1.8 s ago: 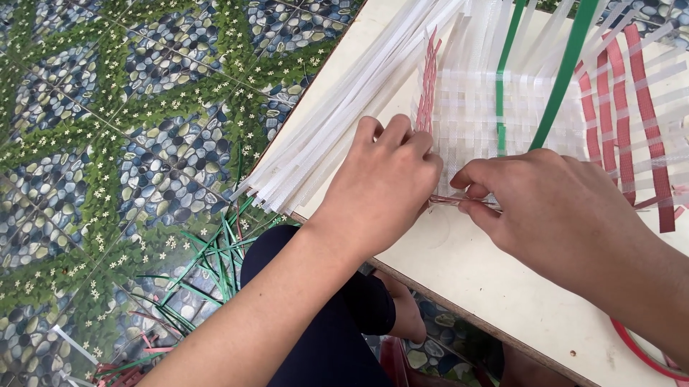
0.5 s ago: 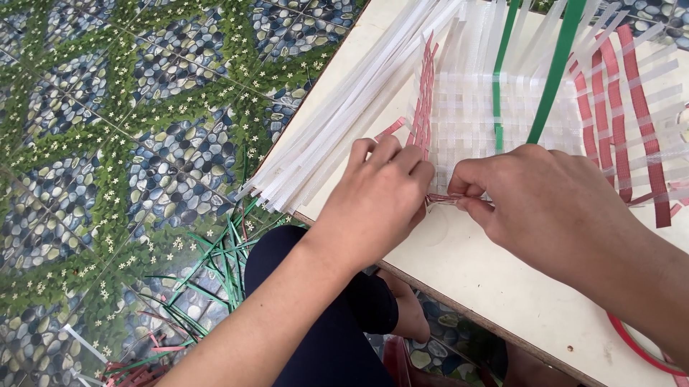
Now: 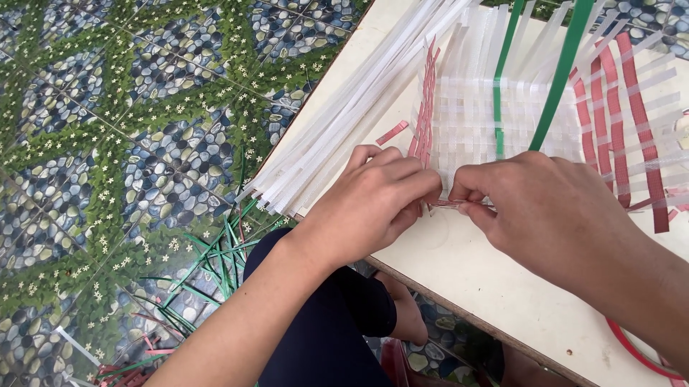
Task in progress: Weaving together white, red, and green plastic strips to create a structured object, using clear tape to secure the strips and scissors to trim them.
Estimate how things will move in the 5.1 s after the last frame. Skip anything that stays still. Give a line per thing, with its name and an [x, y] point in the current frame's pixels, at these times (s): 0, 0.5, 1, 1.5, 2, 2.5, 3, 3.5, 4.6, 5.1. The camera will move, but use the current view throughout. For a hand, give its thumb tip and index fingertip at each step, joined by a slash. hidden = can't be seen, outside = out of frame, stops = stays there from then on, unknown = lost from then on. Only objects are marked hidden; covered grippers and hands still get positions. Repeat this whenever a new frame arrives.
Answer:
woven plastic strip basket: [510, 125] [510, 120] [503, 118] [503, 119] [504, 119] [507, 121] [509, 122] [508, 123] [492, 127] [497, 127]
left hand: [410, 203]/[420, 204] [435, 221]/[419, 198] [406, 186]/[414, 196] [427, 182]/[421, 189] [416, 192]/[420, 189] [408, 200]/[409, 205] [401, 207]/[413, 209] [400, 200]/[416, 197] [389, 211]/[393, 202] [410, 221]/[400, 210]
right hand: [469, 209]/[486, 219] [472, 204]/[484, 218] [469, 206]/[485, 218] [466, 207]/[478, 218] [468, 205]/[481, 211] [468, 204]/[477, 214] [468, 206]/[469, 209] [465, 205]/[472, 206] [427, 196]/[432, 200] [426, 197]/[433, 202]

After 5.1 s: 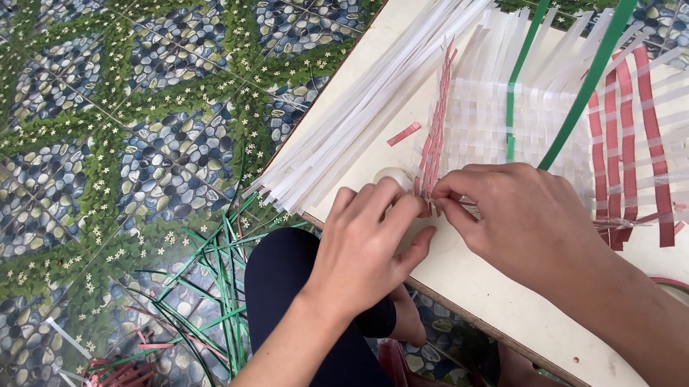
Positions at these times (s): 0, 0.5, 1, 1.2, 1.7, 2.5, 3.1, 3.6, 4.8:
left hand: [425, 225]/[416, 214] [425, 205]/[410, 209] [418, 202]/[414, 208] [417, 206]/[410, 222] [423, 214]/[419, 226] [418, 212]/[432, 198] [421, 224]/[429, 205] [451, 223]/[443, 226] [439, 217]/[434, 201]
right hand: [441, 201]/[446, 206] [437, 197]/[442, 204] [439, 197]/[439, 204] [440, 197]/[441, 204] [441, 200]/[444, 209] [466, 213]/[463, 196] [468, 203]/[468, 204] [470, 197]/[467, 202] [551, 200]/[505, 168]

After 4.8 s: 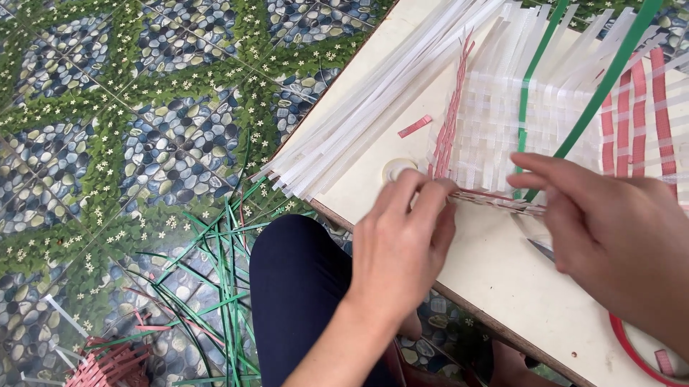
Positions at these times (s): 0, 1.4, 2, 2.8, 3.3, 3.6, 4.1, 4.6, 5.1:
woven plastic strip basket: [530, 131] [548, 136] [543, 134] stops
left hand: [449, 205]/[446, 189] [506, 228]/[515, 197] [517, 207]/[509, 200] [534, 225]/[524, 205] [538, 211]/[515, 214] [537, 216]/[514, 214] [538, 217]/[520, 207] [533, 214]/[522, 213] [532, 214]/[526, 210]
right hand: [561, 194]/[517, 161] [571, 237]/[575, 210] [555, 249]/[565, 189] [551, 221]/[552, 208] [554, 219]/[557, 217] [555, 216]/[557, 216] [560, 235]/[580, 163] [561, 217]/[561, 217] [557, 222]/[556, 209]

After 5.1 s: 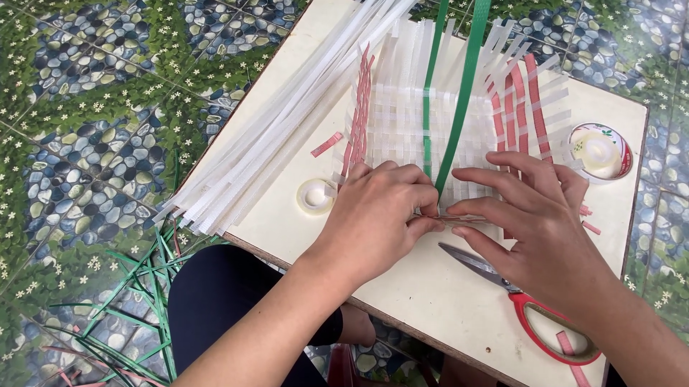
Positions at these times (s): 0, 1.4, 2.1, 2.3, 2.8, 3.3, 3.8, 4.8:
left hand: [435, 223]/[430, 220] [439, 219]/[424, 219] [443, 226]/[447, 199] [443, 226]/[421, 227] [434, 220]/[419, 226] [433, 220]/[420, 222] [427, 223]/[419, 217] [421, 217]/[400, 216]
right hand: [455, 230]/[452, 218] [454, 222]/[450, 215] [456, 233]/[458, 217] [461, 231]/[456, 222] [450, 230]/[453, 233] [448, 225]/[454, 228] [442, 226]/[437, 229] [476, 240]/[474, 203]

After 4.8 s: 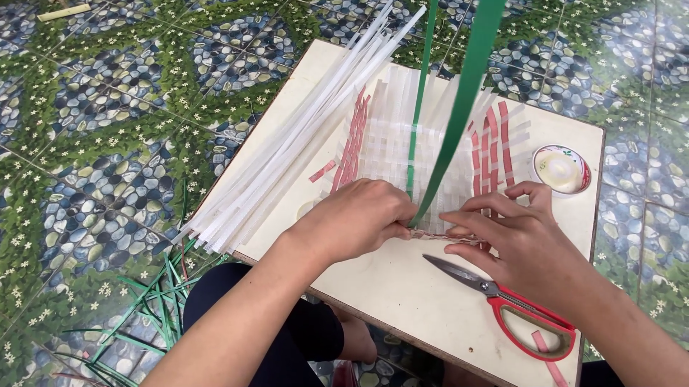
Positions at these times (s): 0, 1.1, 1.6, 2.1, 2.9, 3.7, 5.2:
woven plastic strip basket: [418, 170] [411, 186] [411, 186] [409, 189] [409, 189] [415, 174] [415, 177]
left hand: [403, 233]/[384, 231] [394, 235]/[377, 233] [396, 242]/[386, 222] [375, 226]/[378, 231] [383, 226]/[383, 235] [395, 235]/[397, 223] [362, 227]/[359, 228]
right hand: [450, 250]/[445, 219] [480, 248]/[472, 243] [465, 247]/[473, 252] [472, 250]/[473, 245] [454, 265]/[456, 232] [415, 233]/[419, 234] [404, 238]/[420, 236]

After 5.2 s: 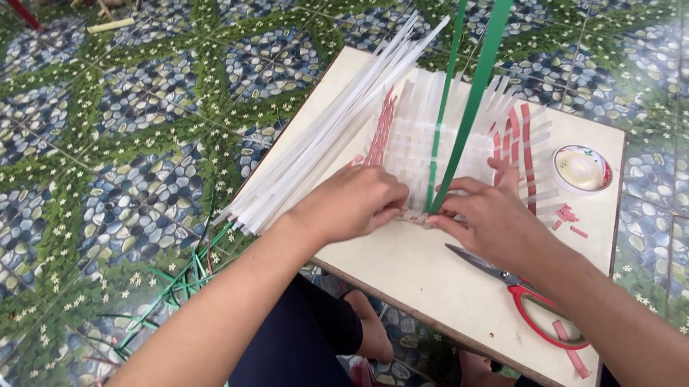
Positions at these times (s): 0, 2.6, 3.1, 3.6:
woven plastic strip basket: [441, 166] [467, 181] stops
right hand: [429, 224]/[444, 224] outside [672, 331]/[651, 326] [567, 323]/[565, 292]

